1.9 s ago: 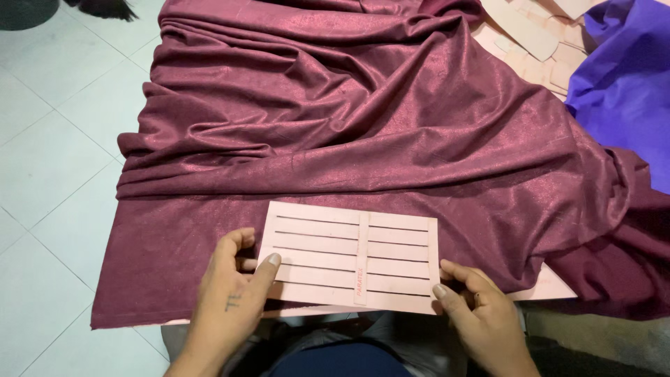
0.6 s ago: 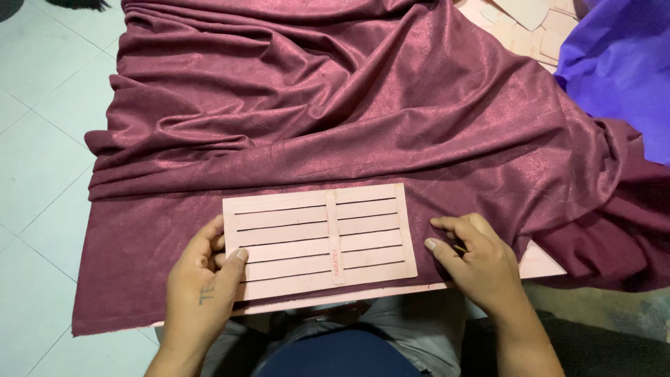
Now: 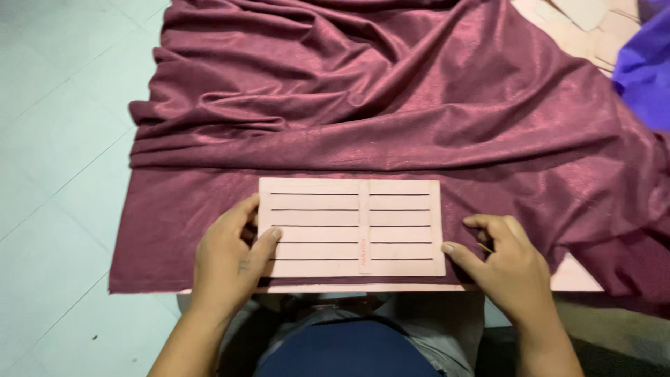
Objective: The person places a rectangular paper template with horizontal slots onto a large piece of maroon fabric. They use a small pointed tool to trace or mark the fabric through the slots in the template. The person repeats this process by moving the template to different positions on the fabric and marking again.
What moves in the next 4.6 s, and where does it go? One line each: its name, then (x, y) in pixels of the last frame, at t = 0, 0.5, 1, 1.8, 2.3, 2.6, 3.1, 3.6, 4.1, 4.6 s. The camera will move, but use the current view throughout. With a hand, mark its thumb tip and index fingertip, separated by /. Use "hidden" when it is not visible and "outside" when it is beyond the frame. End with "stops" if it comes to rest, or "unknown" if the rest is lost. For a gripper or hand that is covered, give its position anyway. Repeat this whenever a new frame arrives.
pink slotted paper template: (351, 227) (355, 188) stops
thin pointed marking tool: (485, 247) (515, 229) (526, 224) (517, 227) (524, 225) (534, 213) (553, 202) (371, 182) (345, 188) (373, 185)
left hand: (274, 235)/(263, 200) (252, 229)/(267, 195) (247, 230)/(260, 200) (252, 229)/(261, 202) (276, 232)/(273, 206) (362, 269)/(364, 227) (375, 257)/(390, 219) (375, 256)/(383, 234) (376, 250)/(388, 223) (374, 249)/(387, 220)
right hand: (448, 247)/(471, 223) (474, 234)/(499, 208) (481, 231)/(505, 205) (473, 234)/(498, 209) (478, 231)/(503, 204) (494, 226)/(519, 197) (511, 221)/(532, 193) (374, 184)/(363, 183) (336, 195)/(340, 185) (365, 188)/(369, 181)

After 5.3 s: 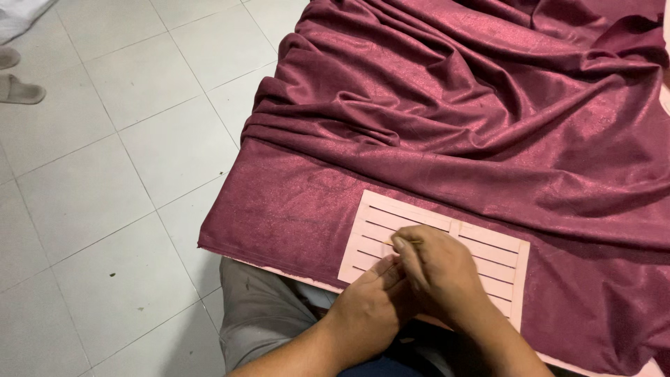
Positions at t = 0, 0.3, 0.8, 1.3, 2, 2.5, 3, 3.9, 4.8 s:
thin pointed marking tool: (399, 244) (419, 243) (376, 232) (372, 247) (366, 270) (371, 251) (459, 241) (492, 280) (578, 305)
left hand: (412, 308)/(432, 292) (414, 309)/(435, 289) (418, 311)/(429, 299) (414, 312)/(427, 299) (415, 311)/(423, 295) (415, 308)/(426, 297) (419, 324)/(432, 294) (422, 316)/(447, 285) (447, 322)/(448, 299)
right hand: (396, 246)/(398, 239) (408, 241)/(412, 234) (378, 238)/(375, 229) (371, 249)/(370, 245) (367, 274)/(365, 266) (372, 252)/(372, 248) (457, 239)/(454, 233) (490, 279)/(490, 275) (581, 300)/(569, 297)

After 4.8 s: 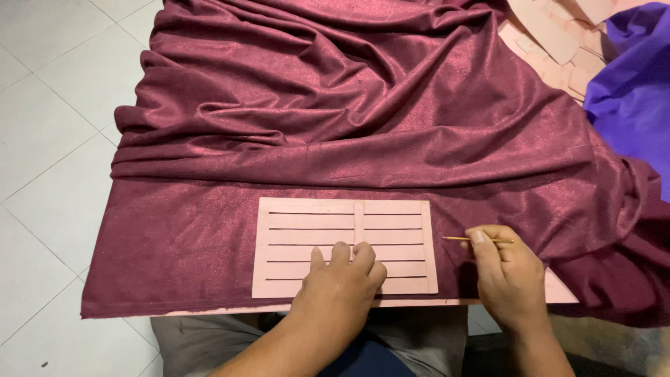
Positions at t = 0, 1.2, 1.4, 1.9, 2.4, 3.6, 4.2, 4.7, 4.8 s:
thin pointed marking tool: (477, 240) (456, 271) (457, 258) (457, 267) (466, 299) (426, 314) (403, 307) (350, 303) (320, 304)
left hand: (374, 293)/(370, 271) (392, 303)/(418, 253) (390, 303)/(417, 253) (377, 312)/(416, 256) (395, 296)/(415, 258) (366, 290)/(369, 272) (313, 282)/(338, 277) (288, 272)/(312, 263) (282, 271)/(312, 257)
right hand: (477, 234)/(470, 235) (446, 269)/(443, 264) (448, 259)/(446, 251) (445, 268)/(443, 262) (455, 301)/(448, 291) (414, 317)/(409, 307) (393, 313)/(385, 299) (349, 308)/(337, 299) (322, 310)/(311, 303)

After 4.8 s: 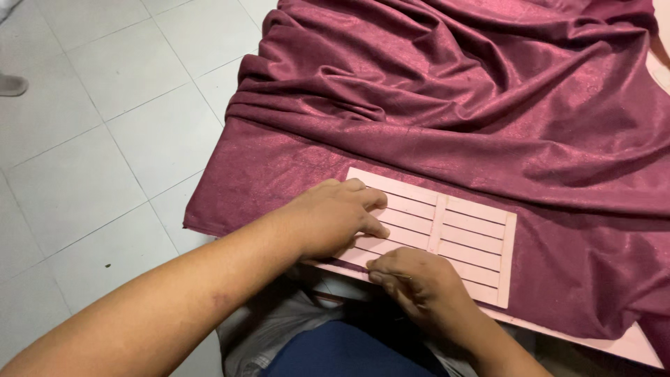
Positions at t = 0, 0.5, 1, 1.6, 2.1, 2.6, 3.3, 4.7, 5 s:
thin pointed marking tool: (383, 274) (358, 263) (370, 261) (379, 274) (548, 309) (456, 285) (475, 289) (523, 277) (448, 266)
left hand: (353, 238)/(382, 233) (354, 242)/(379, 215) (357, 244)/(381, 217) (368, 258)/(397, 247) (386, 290)/(397, 263) (391, 301)/(423, 269) stops
right hand: (384, 281)/(375, 272) (356, 271)/(348, 261) (364, 270)/(354, 260) (386, 287)/(375, 272) (532, 308)/(524, 297) (447, 289)/(446, 280) (466, 288)/(460, 283) (505, 267)/(507, 270) (439, 267)/(441, 263)

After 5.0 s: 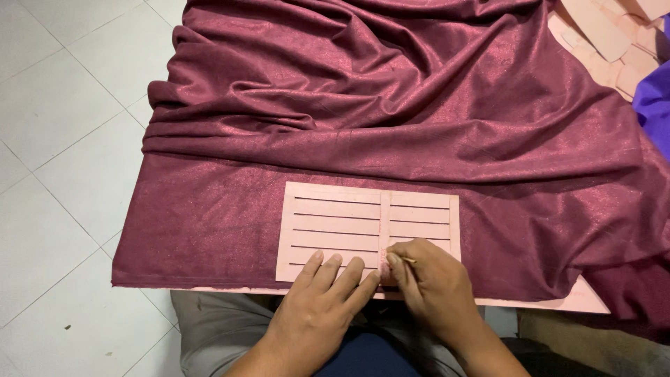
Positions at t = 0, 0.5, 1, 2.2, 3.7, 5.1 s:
thin pointed marking tool: (403, 259) (440, 237) (449, 238) (336, 264) (408, 262) (390, 244)
left hand: (353, 304)/(373, 268) (355, 304)/(376, 268) (355, 304)/(376, 268) (334, 308)/(341, 296) (336, 299)/(348, 280) (333, 295)/(344, 273)
right hand: (394, 261)/(396, 256) (430, 237)/(422, 236) (435, 235)/(435, 231) (331, 270)/(327, 262) (397, 268)/(394, 260) (377, 247)/(381, 240)

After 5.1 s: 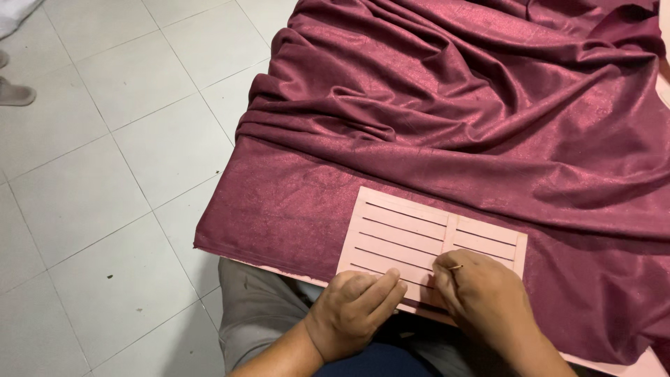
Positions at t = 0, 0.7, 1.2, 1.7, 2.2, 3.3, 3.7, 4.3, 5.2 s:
pink slotted paper template: (434, 256) (434, 256) (434, 256) (434, 256) (434, 256) (434, 256) (433, 258) (580, 276) (626, 242)
thin pointed marking tool: (448, 270) (462, 276) (380, 234) (422, 247) (444, 256) (418, 230) (545, 271) (599, 292) outside
left hand: (384, 306)/(400, 287) (390, 308)/(403, 285) (389, 317)/(398, 282) (393, 315)/(400, 277) (395, 319)/(403, 278) (395, 314)/(410, 261) (362, 280)/(346, 240) (380, 309)/(379, 288) (343, 302)/(341, 269)
right hand: (433, 270)/(439, 264) (442, 278)/(444, 271) (374, 237)/(369, 230) (413, 253)/(417, 246) (433, 257)/(436, 252) (412, 232)/(403, 230) (531, 275)/(537, 261) (608, 331)/(602, 329) (667, 322)/(650, 320)

